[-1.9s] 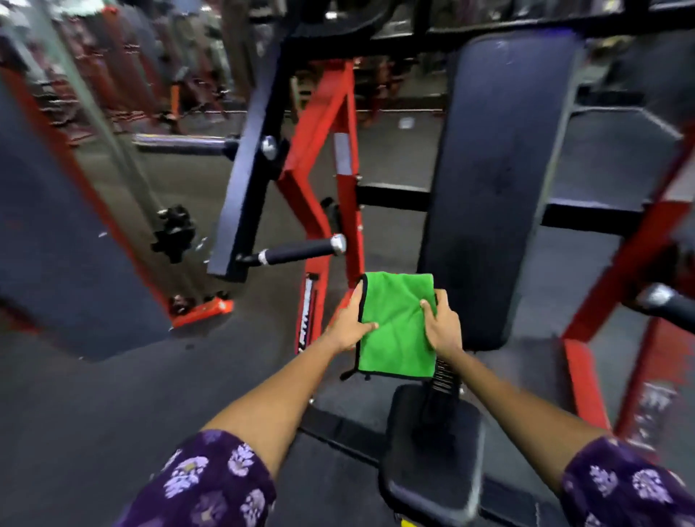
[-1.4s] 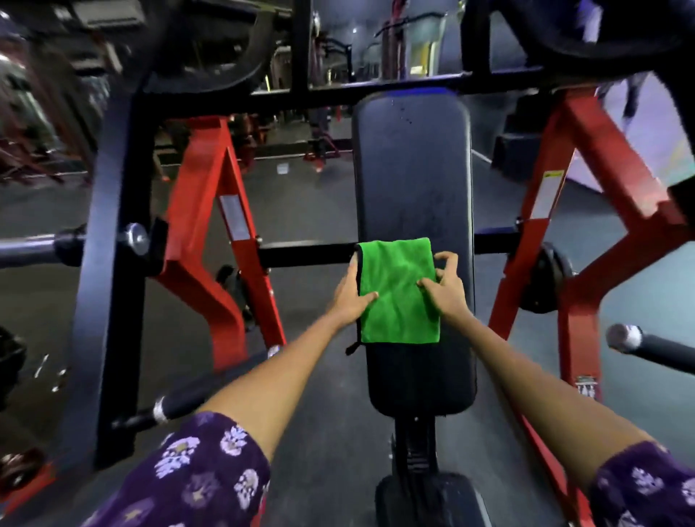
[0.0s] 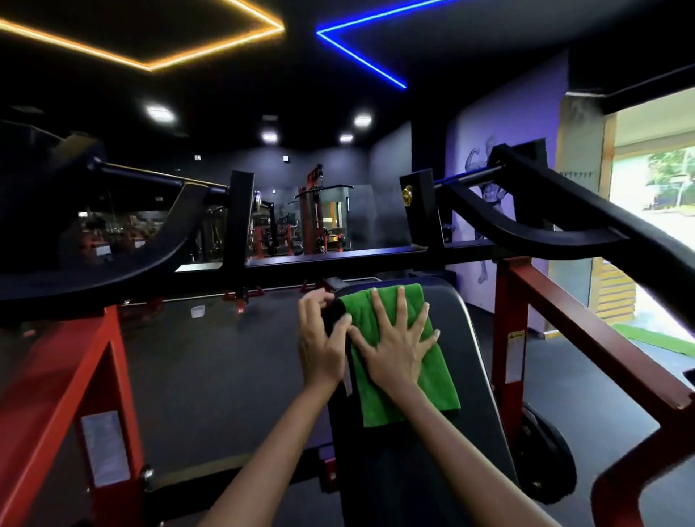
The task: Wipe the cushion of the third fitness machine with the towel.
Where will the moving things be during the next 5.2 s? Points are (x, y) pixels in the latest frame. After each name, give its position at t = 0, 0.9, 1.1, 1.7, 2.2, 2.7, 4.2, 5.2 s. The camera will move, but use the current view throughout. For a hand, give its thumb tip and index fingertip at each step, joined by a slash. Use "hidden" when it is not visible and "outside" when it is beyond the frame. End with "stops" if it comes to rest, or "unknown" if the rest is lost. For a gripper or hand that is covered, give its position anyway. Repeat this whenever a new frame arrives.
green microfiber towel: (400, 353) (391, 334) (427, 332) (451, 326) (418, 355) (416, 397) (478, 443) (449, 455)
left hand: (345, 317)/(336, 300) (335, 303)/(326, 283) (341, 304)/(330, 286) (342, 309)/(332, 286) (332, 304)/(339, 291) (335, 303)/(345, 299) (381, 319)/(373, 307) (373, 319)/(372, 311)
right hand: (348, 327)/(374, 287) (340, 313)/(349, 286) (386, 312)/(392, 281) (419, 290)/(438, 269) (371, 334)/(378, 300) (366, 385)/(365, 341) (440, 435)/(429, 382) (412, 445)/(402, 388)

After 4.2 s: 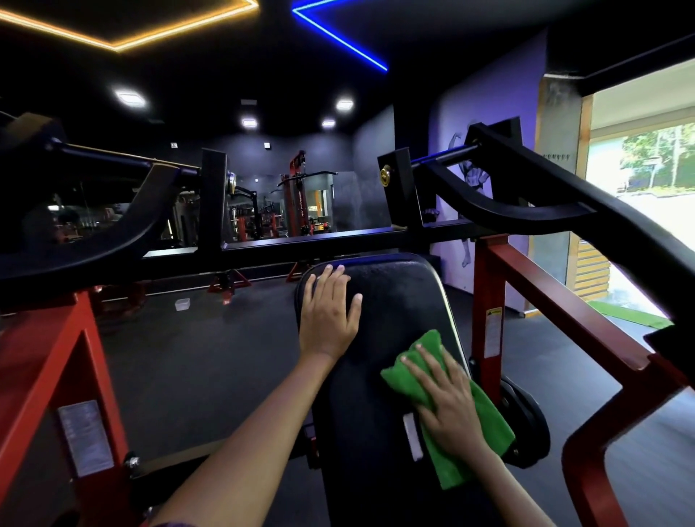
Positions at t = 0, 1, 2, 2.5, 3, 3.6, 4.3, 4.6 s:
green microfiber towel: (450, 407) (422, 419) (429, 449) (427, 448) (420, 454) (421, 516) (485, 482) outside
left hand: (355, 293)/(348, 282) (348, 294)/(347, 286) (346, 337)/(349, 325) (343, 338)/(348, 327) (342, 338)/(347, 327) (342, 342)/(348, 330) (358, 346)/(358, 334) (363, 354)/(361, 338)
right hand: (415, 403)/(404, 352) (387, 412)/(376, 358) (387, 418)/(395, 372) (389, 416)/(397, 377) (381, 427)/(388, 385) (389, 520)/(368, 459) (456, 446)/(470, 409) outside/(430, 477)

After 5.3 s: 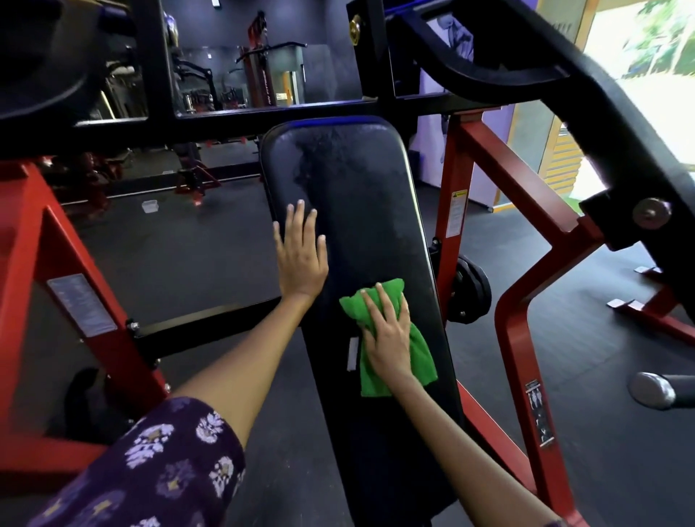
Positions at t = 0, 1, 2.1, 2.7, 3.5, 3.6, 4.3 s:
green microfiber towel: (389, 338) (405, 372) (418, 405) (408, 403) (401, 395) (386, 392) (445, 420)
left hand: (321, 235)/(311, 212) (319, 293)/(308, 271) (335, 322)/(314, 307) (338, 411)/(318, 384) (379, 465)/(315, 422) (380, 467)/(319, 419) (371, 391)/(366, 361)
right hand: (364, 329)/(363, 288) (384, 356)/(388, 317) (398, 400)/(391, 357) (383, 391)/(385, 351) (379, 393)/(372, 349) (360, 395)/(347, 355) (426, 400)/(436, 366)

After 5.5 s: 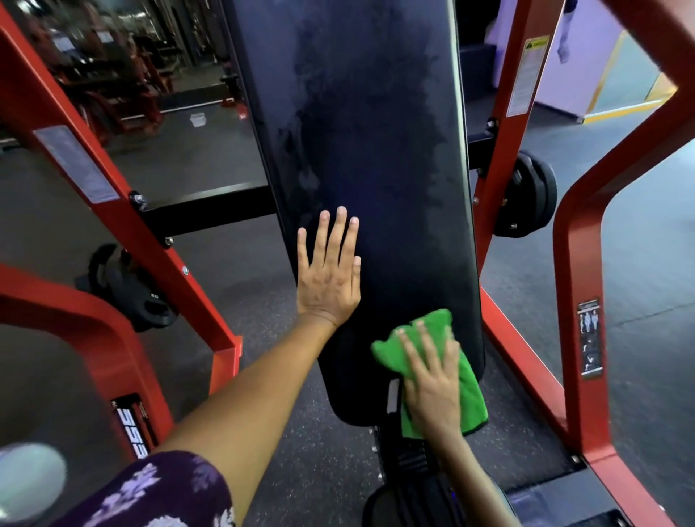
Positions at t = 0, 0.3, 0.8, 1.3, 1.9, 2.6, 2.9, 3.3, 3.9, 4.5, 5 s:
green microfiber towel: (432, 374) (408, 373) (402, 391) (431, 395) (462, 369) (450, 378) (454, 324) (450, 318) (396, 168) outside outside
left hand: (353, 254)/(348, 215) (350, 255)/(345, 217) (352, 253)/(346, 215) (351, 253)/(345, 214) (354, 251)/(347, 213) (354, 254)/(346, 215) (352, 254)/(345, 216) (351, 253)/(345, 217) (321, 180)/(311, 153) outside outside
right hand: (406, 373)/(401, 323) (371, 379)/(364, 333) (369, 396)/(363, 350) (413, 393)/(416, 344) (459, 333)/(487, 316) (427, 354)/(445, 318) (456, 284)/(483, 271) (446, 278)/(474, 256) (354, 153)/(356, 95) outside outside

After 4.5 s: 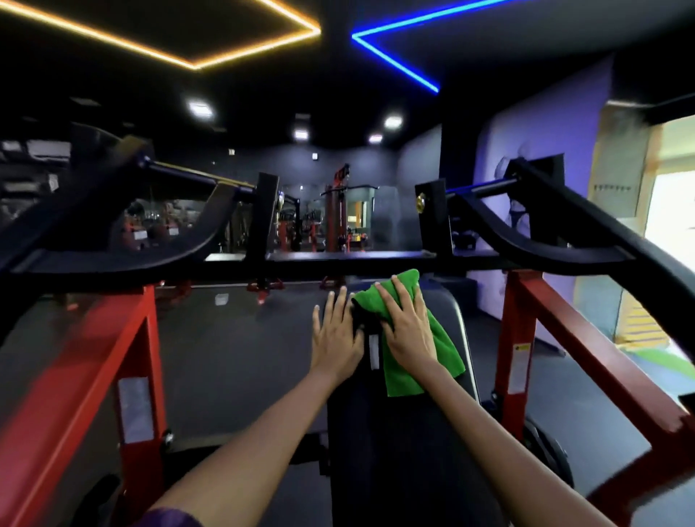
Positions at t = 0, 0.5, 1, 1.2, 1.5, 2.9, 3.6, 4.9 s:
green microfiber towel: (410, 332) (422, 308) (403, 306) (416, 302) (398, 295) (356, 363) (360, 408) (368, 471)
left hand: (359, 326)/(350, 290) (359, 308)/(351, 288) (357, 304)/(338, 287) (358, 306)/(334, 290) (352, 313)/(323, 303) (353, 469)/(331, 461) (354, 479)/(334, 485) outside
right hand: (384, 318)/(382, 278) (373, 275)/(394, 270) (358, 274)/(369, 266) (372, 266)/(386, 268) (357, 262)/(368, 260) (326, 423)/(331, 396) (359, 475)/(336, 439) outside/(324, 492)

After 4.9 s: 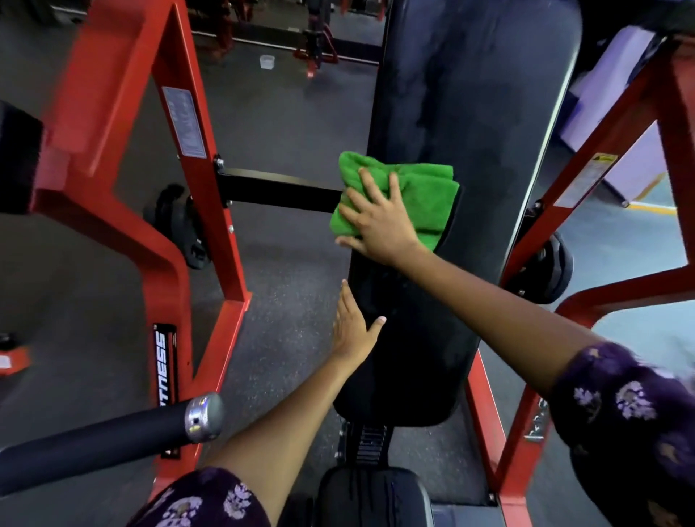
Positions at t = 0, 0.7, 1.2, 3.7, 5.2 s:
green microfiber towel: (395, 204) (383, 269) (369, 322) (410, 434) (472, 381)
left hand: (383, 318)/(342, 281) (376, 372)/(335, 330) (370, 396)/(330, 361) (344, 409)/(331, 381) (484, 313)/(490, 277)
right hand: (346, 246)/(351, 212) (342, 309)/(346, 279) (340, 357)/(332, 327) (419, 422)/(444, 435) (474, 350)/(475, 337)

